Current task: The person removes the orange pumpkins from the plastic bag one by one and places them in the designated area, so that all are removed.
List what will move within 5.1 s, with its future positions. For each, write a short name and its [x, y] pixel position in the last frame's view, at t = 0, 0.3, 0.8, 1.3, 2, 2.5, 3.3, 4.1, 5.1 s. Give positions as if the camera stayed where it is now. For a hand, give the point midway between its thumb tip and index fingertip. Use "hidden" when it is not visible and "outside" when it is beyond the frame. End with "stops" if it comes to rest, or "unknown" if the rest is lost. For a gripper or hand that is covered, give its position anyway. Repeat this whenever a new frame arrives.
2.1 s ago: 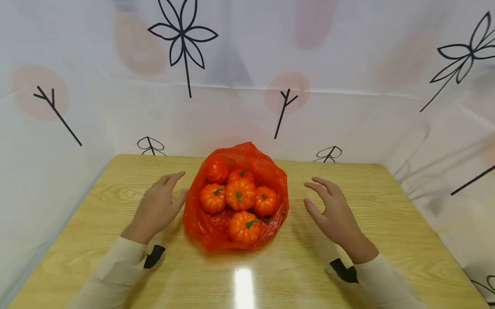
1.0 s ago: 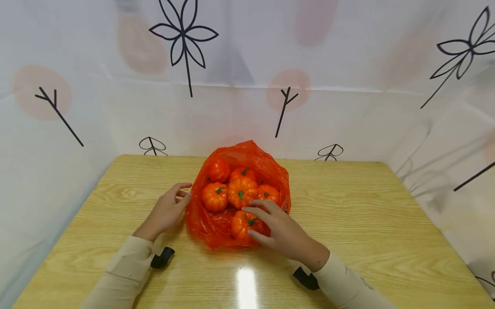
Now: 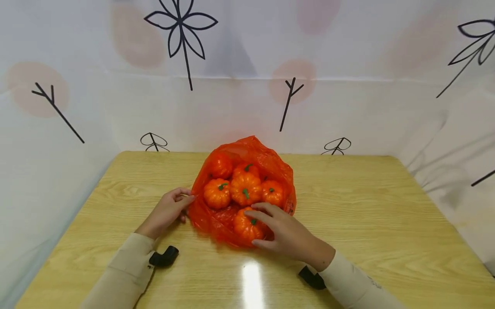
small orange pumpkin: [249, 225] [249, 226] [251, 224] [254, 221] [260, 209] [273, 191] [297, 172] [309, 174] [312, 183]
right hand: [254, 231] [254, 232] [256, 231] [259, 227] [265, 216] [279, 196] [303, 176] [315, 175] [318, 181]

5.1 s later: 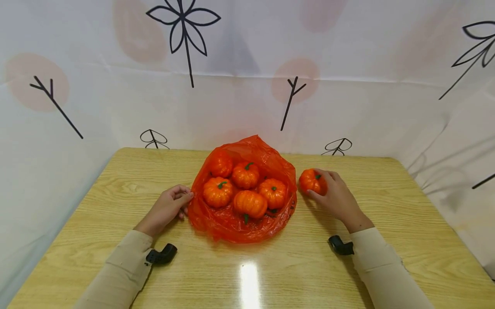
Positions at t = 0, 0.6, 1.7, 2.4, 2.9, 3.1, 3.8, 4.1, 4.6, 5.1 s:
right hand: [319, 182] [318, 181] [318, 174] [290, 186] [262, 200] [257, 207] [256, 213] stops

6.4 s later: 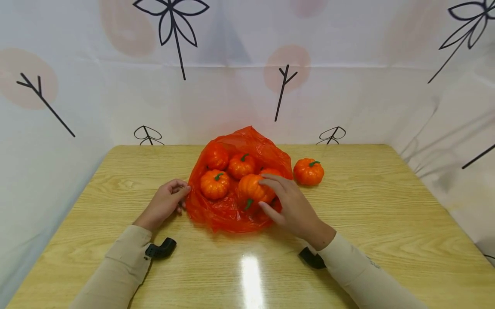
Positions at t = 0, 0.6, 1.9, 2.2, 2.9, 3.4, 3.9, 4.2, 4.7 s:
small orange pumpkin: [256, 190] [265, 186] [280, 179] [288, 174] [313, 157] [337, 152] [341, 162] [340, 167] [338, 170]
right hand: [266, 195] [276, 192] [292, 182] [298, 178] [327, 158] [354, 149] [359, 155] [358, 159] [355, 161]

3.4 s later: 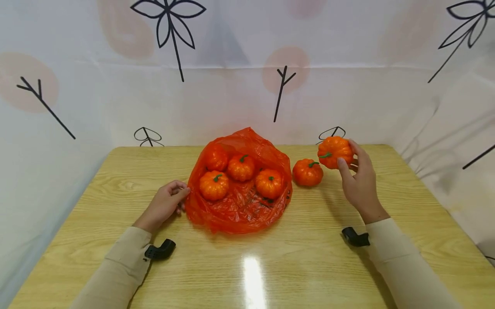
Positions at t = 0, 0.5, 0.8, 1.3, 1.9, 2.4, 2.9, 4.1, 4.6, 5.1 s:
small orange pumpkin: [336, 153] [340, 163] [339, 167] [337, 170] stops
right hand: [353, 149] [359, 155] [358, 159] [355, 162] [355, 161] [354, 162] [354, 162] [335, 162] [306, 168] [282, 175]

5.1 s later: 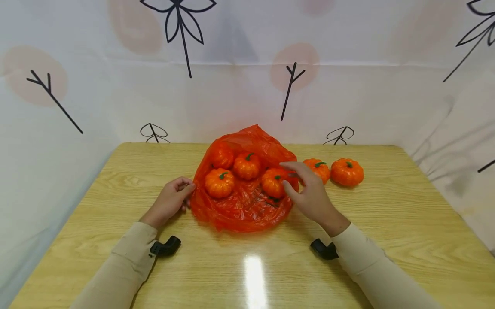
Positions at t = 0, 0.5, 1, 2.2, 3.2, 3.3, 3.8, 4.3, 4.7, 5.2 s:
small orange pumpkin: [275, 183] [275, 183] [274, 183] [271, 189] [280, 177] [281, 176] [291, 171] [320, 160] [342, 153] [362, 147]
right hand: [289, 174] [286, 179] [285, 184] [284, 195] [296, 187] [297, 186] [307, 181] [334, 169] [354, 162] [373, 157]

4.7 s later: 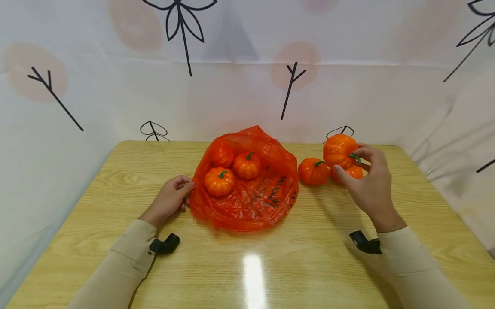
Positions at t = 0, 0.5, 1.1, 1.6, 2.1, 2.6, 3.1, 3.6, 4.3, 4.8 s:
small orange pumpkin: [341, 152] [361, 147] [379, 151] [384, 161] [379, 171] [378, 173] stops
right hand: [354, 161] [372, 156] [388, 156] [395, 163] [392, 172] [388, 173] [387, 171] [387, 162] [337, 162] [310, 163]

